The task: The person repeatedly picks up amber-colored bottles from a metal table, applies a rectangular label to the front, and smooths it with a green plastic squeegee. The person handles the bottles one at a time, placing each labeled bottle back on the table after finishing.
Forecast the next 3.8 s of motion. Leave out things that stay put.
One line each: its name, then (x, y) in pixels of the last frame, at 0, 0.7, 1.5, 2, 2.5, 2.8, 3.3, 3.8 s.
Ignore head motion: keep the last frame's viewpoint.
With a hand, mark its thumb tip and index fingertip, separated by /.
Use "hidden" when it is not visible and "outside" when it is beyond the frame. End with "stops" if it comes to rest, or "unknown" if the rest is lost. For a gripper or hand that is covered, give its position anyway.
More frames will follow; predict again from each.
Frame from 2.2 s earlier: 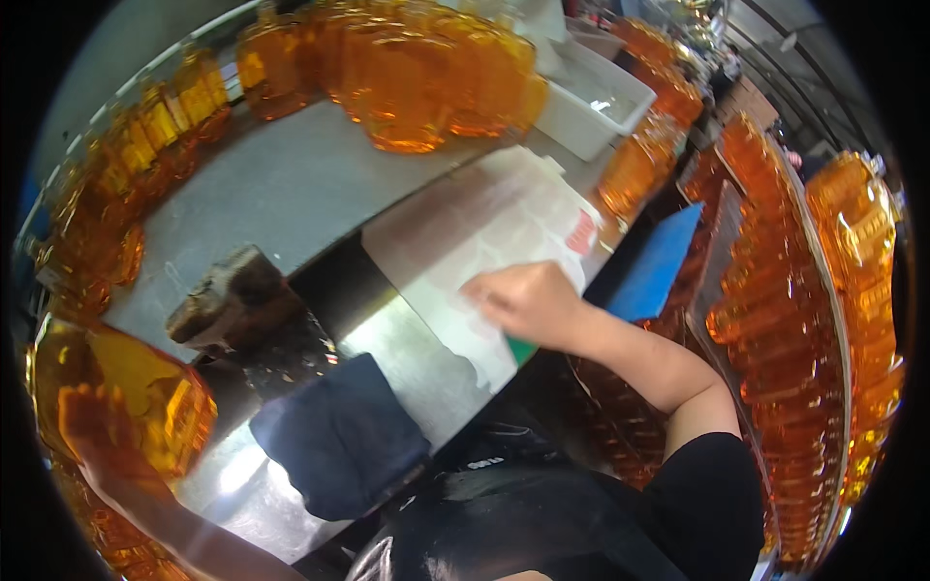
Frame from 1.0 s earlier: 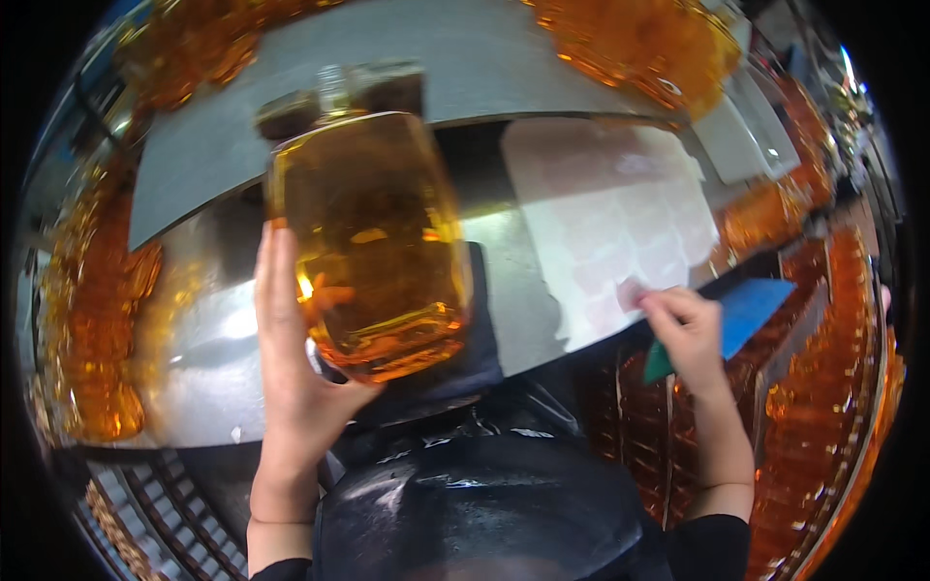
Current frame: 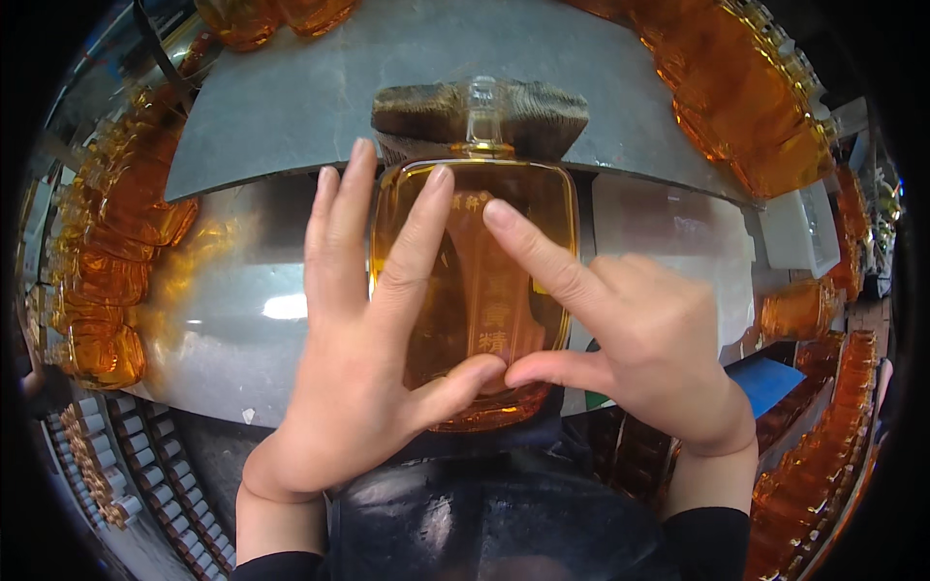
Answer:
green plastic squeegee: (597, 398) (614, 388) (608, 393) (677, 229) (508, 104) (512, 449) (468, 205) (440, 352)
left hand: (497, 358)/(445, 186) (453, 342)/(400, 184) (461, 338)/(409, 182) (479, 342)/(440, 193) (479, 347)/(421, 186) (430, 345)/(343, 178) (341, 345)/(331, 209) (329, 263)/(366, 187)
right hand: (521, 374)/(507, 222) (553, 343)/(567, 206) (532, 374)/(544, 202) (678, 223)/(701, 144) (524, 139)/(480, 81) (547, 442)/(509, 461) (518, 208)/(488, 185) (478, 449)/(460, 448)

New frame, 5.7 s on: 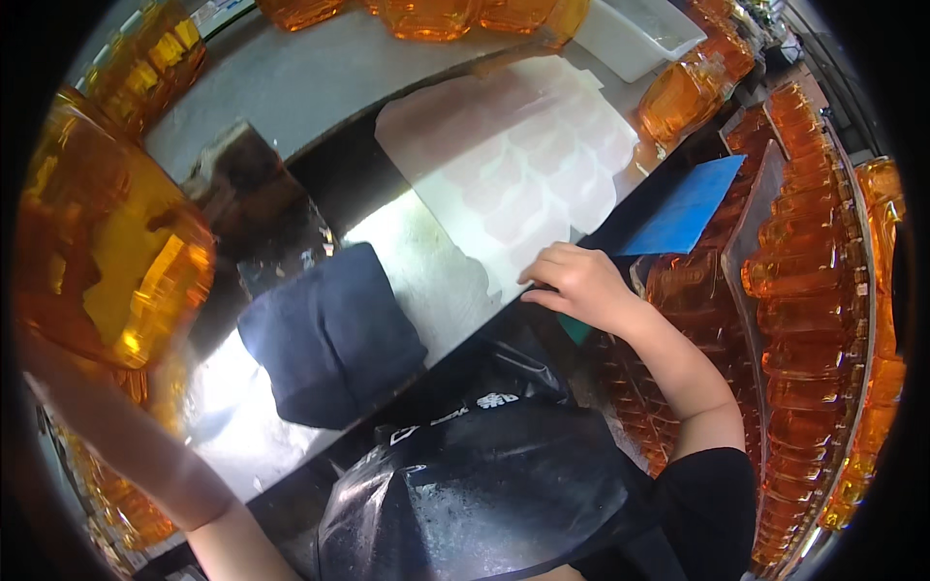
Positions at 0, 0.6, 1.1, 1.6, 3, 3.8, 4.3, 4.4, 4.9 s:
amber glass bottle: (109, 240) (260, 262) (268, 296) (284, 326) (289, 283) (307, 281) stops
green plastic squeegee: (575, 325) (560, 321) (595, 149) outside (415, 253) (353, 310) (360, 298) (360, 300) (361, 306)
white paper sheet: (509, 167) (510, 170) (578, 105) (692, 25) hidden hidden hidden hidden hidden
red label with gold lettering: hidden hidden (537, 245) (537, 245) (274, 174) (271, 276) stops
right hand: (530, 293)/(530, 280) (515, 285)/(517, 279) (579, 113)/(605, 83) outside (330, 213)/(309, 195) (321, 324)/(240, 230) (325, 320)/(249, 228) (326, 319)/(249, 229) (334, 323)/(258, 231)

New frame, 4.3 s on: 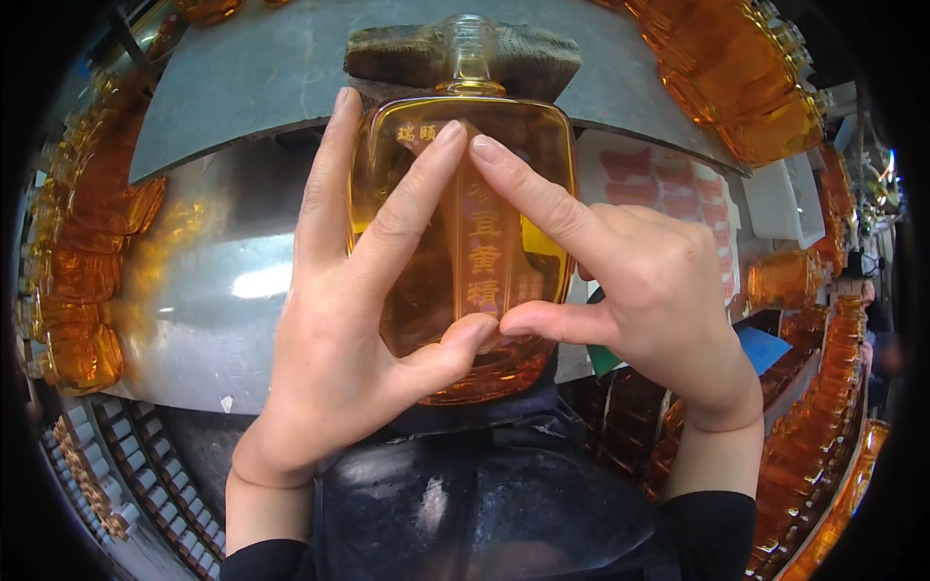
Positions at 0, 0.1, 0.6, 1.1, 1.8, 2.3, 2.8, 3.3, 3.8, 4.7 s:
amber glass bottle: (462, 244) (465, 246) (472, 250) (477, 250) (465, 242) (465, 242) (465, 242) (465, 242) (465, 242) (723, 86)
green plastic squeegee: (603, 349) (603, 351) (600, 358) (515, 240) (538, 405) (519, 335) (410, 451) (560, 29) (379, 113) hidden
left hand: (487, 325)/(451, 141) (486, 326)/(451, 143) (474, 327)/(450, 149) (490, 327)/(426, 122) (363, 367)/(317, 162) (331, 306)/(336, 166) (290, 305)/(304, 167) (278, 320)/(300, 182) (285, 292)/(307, 172) (286, 122)/(280, 36)
right hand: (515, 329)/(499, 164) (517, 329)/(498, 165) (524, 338)/(507, 176) (544, 217)/(515, 144) (571, 399)/(549, 402) (557, 406)/(528, 401) (452, 420)/(434, 416) (494, 119)/(469, 54) (442, 12)/outside unknown

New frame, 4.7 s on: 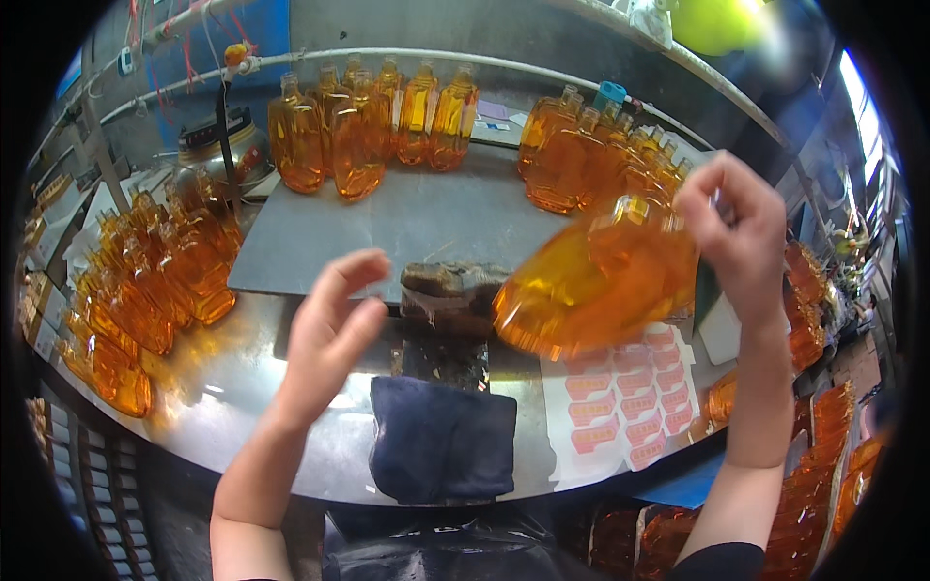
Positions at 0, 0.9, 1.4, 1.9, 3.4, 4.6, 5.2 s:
amber glass bottle: (357, 145) (353, 263) (448, 367) (457, 375) (458, 374) (452, 373) (448, 373)
green plastic squeegee: hidden (630, 435) (596, 492) hidden (532, 439) (438, 313) (464, 349)
red label with gold lettering: (596, 434) (596, 434) (594, 437) (597, 461) (466, 374) (461, 373) (459, 371)
left hand: (383, 302)/(379, 251) (322, 261)/(320, 224) (414, 325)/(416, 310) (449, 474)/(373, 347) (472, 421)/(449, 319) (469, 431)/(411, 306) (382, 398)/(394, 313)
right hand: (670, 198)/(675, 209) (618, 375)/(617, 371) (584, 456)/(592, 431) (596, 485)/(596, 471) (477, 425)/(478, 339) (490, 349)/(472, 334) (485, 351)/(480, 332)

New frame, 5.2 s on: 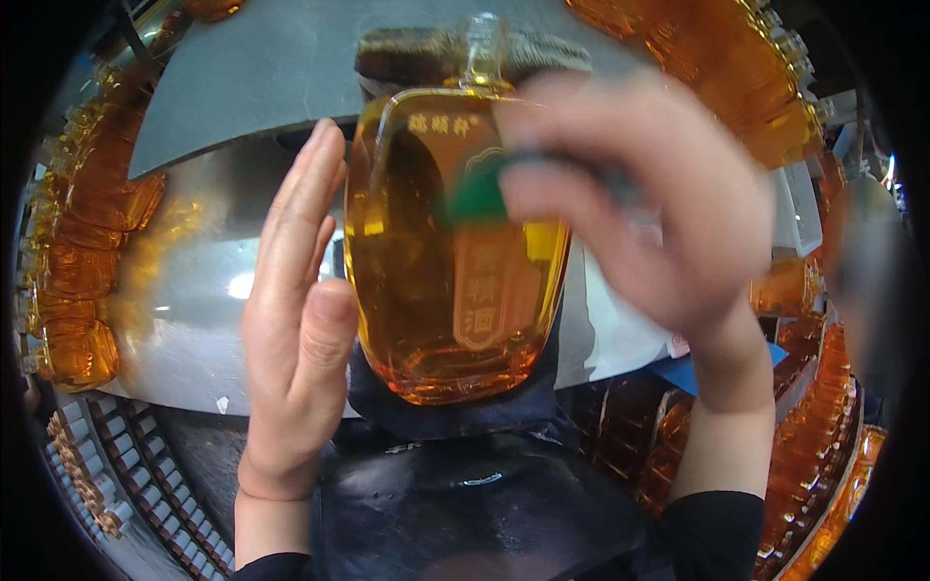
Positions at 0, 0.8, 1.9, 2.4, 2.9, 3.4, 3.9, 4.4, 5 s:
amber glass bottle: (459, 244) (459, 244) (672, 21) hidden hidden hidden hidden hidden hidden
amber glass bottle: hidden hidden outside (156, 50) (429, 231) (465, 243) (473, 247) (476, 238) (479, 247)
green plastic squeegee: (491, 192) (482, 302) (757, 50) (708, 313) (625, 432) (690, 397) hidden hidden (667, 346)
red label with gold lettering: (646, 277) (646, 277) (646, 277) (636, 306) (627, 333) (684, 306) (513, 270) (498, 234) (495, 237)
left hand: (288, 390)/(336, 130) (296, 300)/(339, 159) unknown
right hand: (536, 196)/(529, 154) (548, 368)/(525, 350) outside (707, 237)/(700, 222) (605, 391)/(619, 351) (677, 326)/(674, 306) (536, 400)/(544, 335) (518, 329)/(513, 159) (584, 272)/(610, 122)

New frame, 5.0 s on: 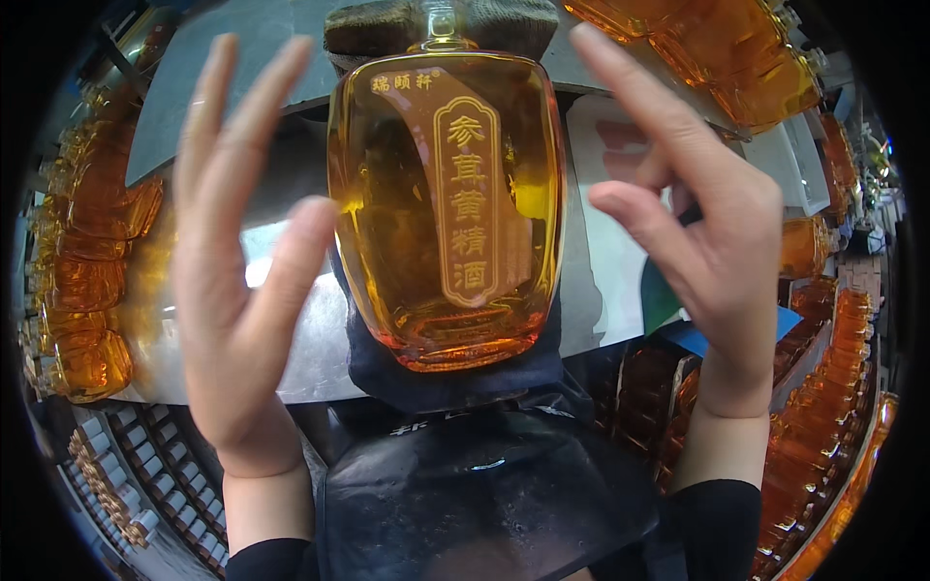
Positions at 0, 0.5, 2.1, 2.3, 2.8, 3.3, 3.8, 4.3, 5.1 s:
amber glass bottle: (448, 206) (450, 213) (448, 199) (417, 179) (432, 207) (425, 197) (512, 320) outside hidden
green plastic squeegee: (661, 295) (607, 318) (360, 80) (474, 388) outside (378, 216) outside outside hidden
red label with gold lettering: (466, 196) (469, 197) (473, 196) (446, 171) (446, 171) (446, 171) hidden hidden hidden
left hand: (358, 231)/(303, 56) (463, 270)/(424, 93) (484, 309)/(312, 80) (276, 339)/(302, 78) (329, 252)/(325, 83) (269, 219)/(314, 125) (327, 299)/(383, 118) (195, 204)/(213, 162) (272, 228)/(290, 169)
right hand: (564, 224)/(571, 68) (504, 284)/(474, 107) (470, 113)/(412, 79) (552, 338)/(505, 360) (415, 9)/outside (470, 233)/(430, 227) (662, 152)/(711, 109) unknown

